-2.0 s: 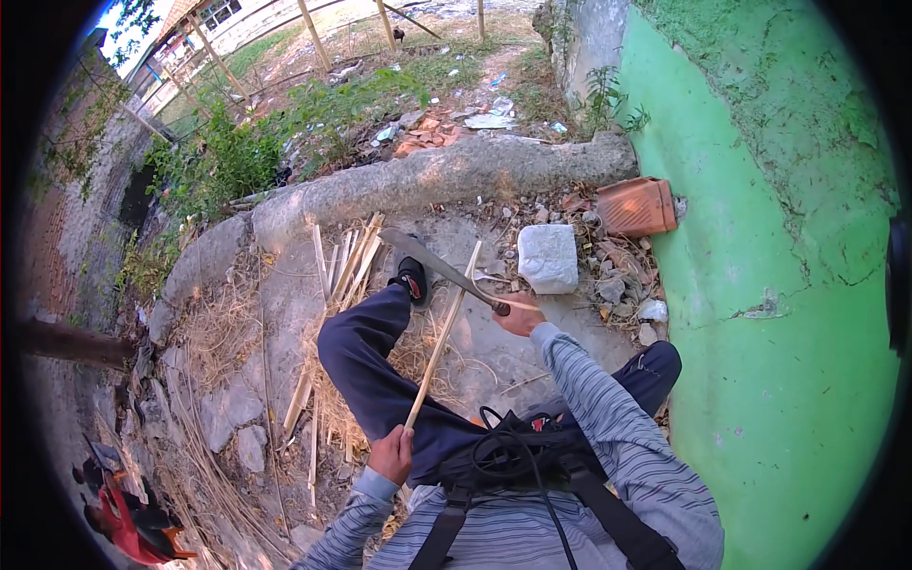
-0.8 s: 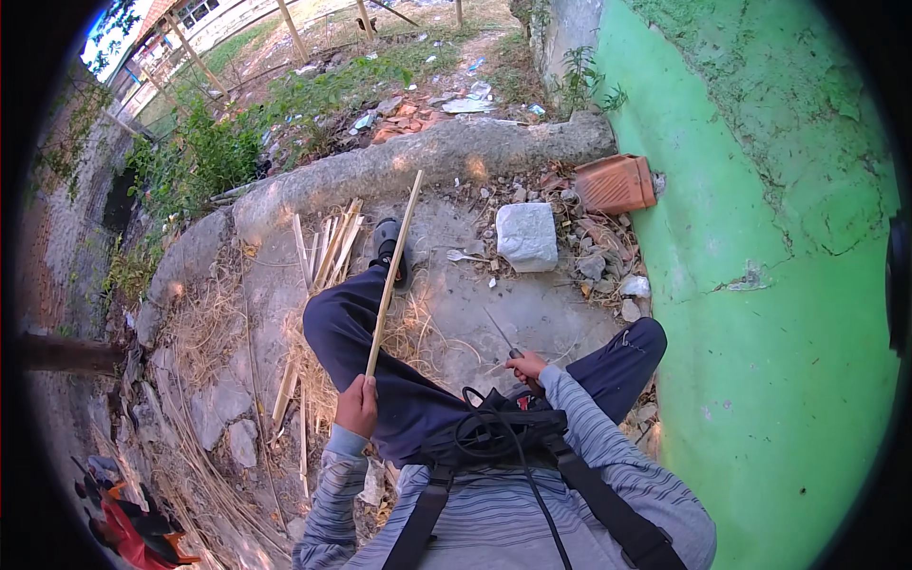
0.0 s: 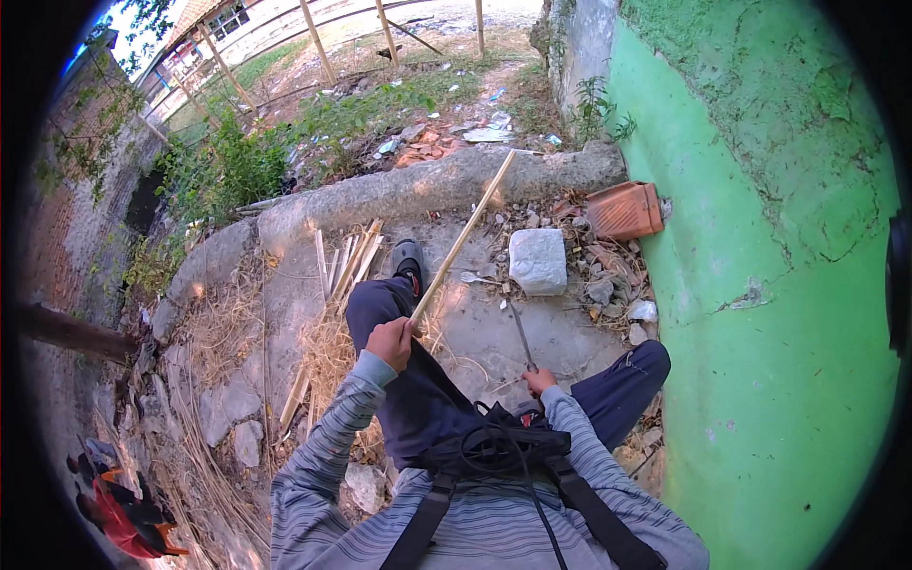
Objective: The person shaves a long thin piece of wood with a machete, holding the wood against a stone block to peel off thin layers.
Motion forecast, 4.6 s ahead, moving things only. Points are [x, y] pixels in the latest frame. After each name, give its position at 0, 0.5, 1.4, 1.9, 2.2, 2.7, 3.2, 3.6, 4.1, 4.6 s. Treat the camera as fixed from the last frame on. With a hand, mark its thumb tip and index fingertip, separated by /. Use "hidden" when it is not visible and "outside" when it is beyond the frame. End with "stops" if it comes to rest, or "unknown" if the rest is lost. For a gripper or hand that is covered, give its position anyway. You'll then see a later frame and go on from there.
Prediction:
machete with dark handle: [523, 342] [538, 341] [493, 318] [491, 316] [491, 316] [491, 318] [488, 312] [486, 310] [493, 308] [496, 308]
long thin wood strip: [459, 242] [490, 281] [511, 306] stops
left hand: [414, 321]/[414, 334] [465, 327]/[459, 338] [484, 347]/[476, 347] [479, 349]/[477, 349] stops
right hand: [521, 375]/[528, 384] [530, 362]/[531, 371] [513, 360]/[519, 362] [513, 356]/[520, 361] [512, 356]/[520, 363] [509, 362]/[519, 362] [517, 358]/[522, 358] stops

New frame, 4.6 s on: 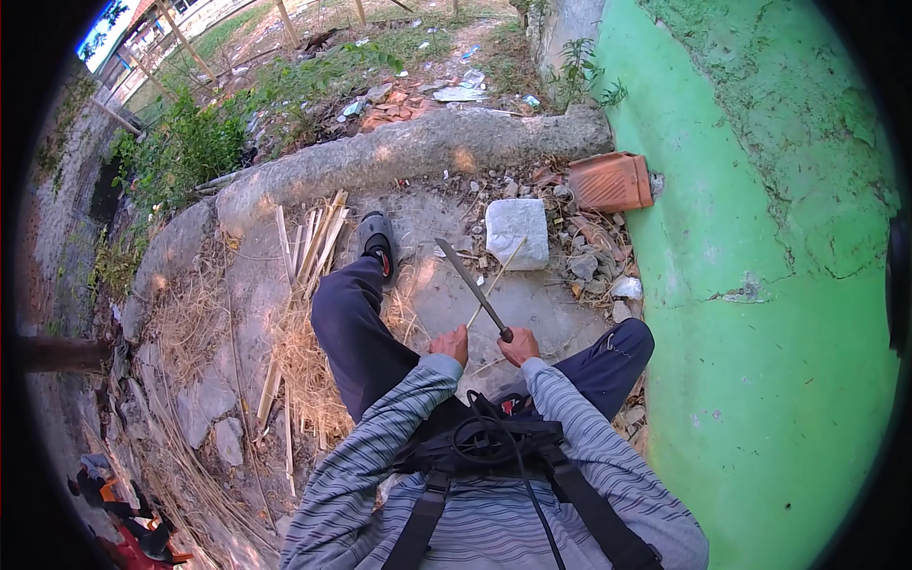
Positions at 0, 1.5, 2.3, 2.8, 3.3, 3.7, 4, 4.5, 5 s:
machete with dark handle: [475, 288] [456, 308] [472, 292] [459, 305] [456, 306] [458, 302] [469, 284] [474, 281] [489, 275]
right hand: [501, 337]/[506, 338] [499, 347]/[502, 343] [508, 337]/[511, 335] [503, 345]/[506, 344] [502, 344]/[504, 342] [501, 341]/[504, 341] [500, 332]/[501, 331] [505, 328]/[508, 327] [515, 325]/[517, 324]

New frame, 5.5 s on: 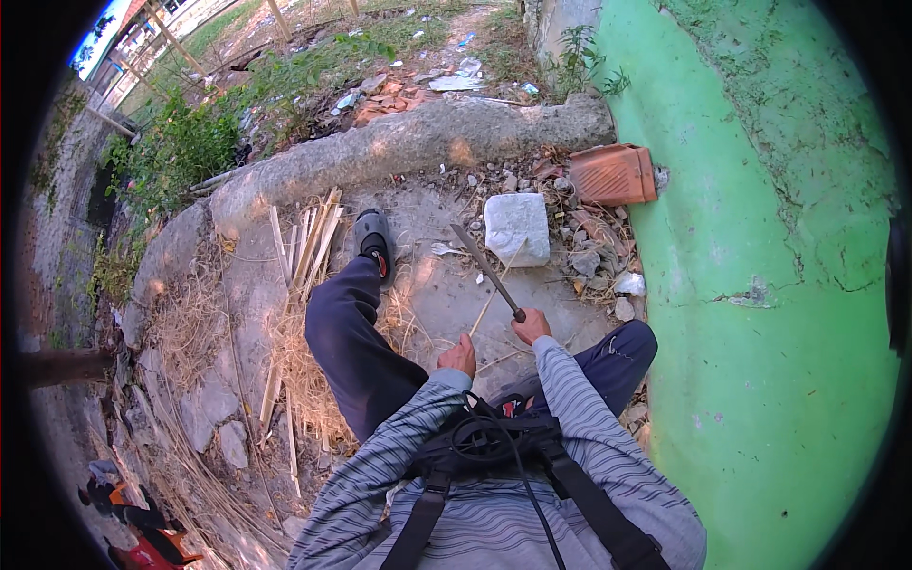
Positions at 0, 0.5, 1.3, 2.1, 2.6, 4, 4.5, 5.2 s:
machete with dark handle: [489, 271] [465, 303] [479, 284] [471, 299] [478, 288] [457, 307] stops
right hand: [515, 320]/[519, 319] [506, 344]/[510, 341] [510, 331]/[512, 330] [506, 343]/[511, 341] [505, 338]/[511, 338] [501, 348]/[505, 345] stops

